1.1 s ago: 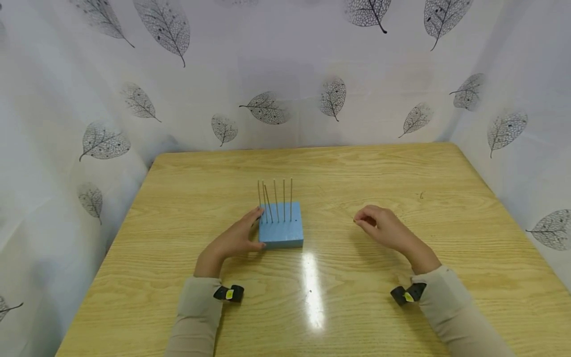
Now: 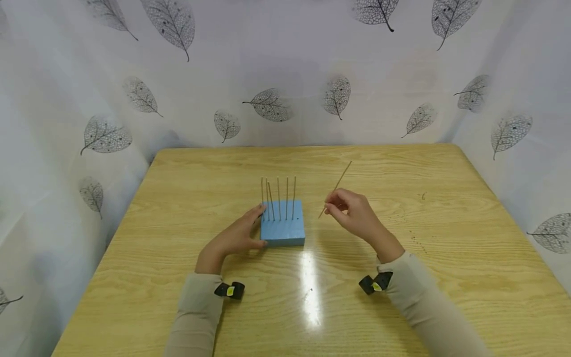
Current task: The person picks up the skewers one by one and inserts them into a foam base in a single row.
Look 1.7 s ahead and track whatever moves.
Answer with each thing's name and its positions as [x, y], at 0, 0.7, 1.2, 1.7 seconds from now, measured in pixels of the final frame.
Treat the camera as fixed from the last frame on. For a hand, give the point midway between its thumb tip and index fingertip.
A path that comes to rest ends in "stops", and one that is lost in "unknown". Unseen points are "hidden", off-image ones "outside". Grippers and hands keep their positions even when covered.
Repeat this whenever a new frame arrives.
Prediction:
thin wooden skewer: [335, 188] [311, 189] [305, 191] [299, 196]
right hand: [325, 206] [304, 205] [298, 210] [297, 214]

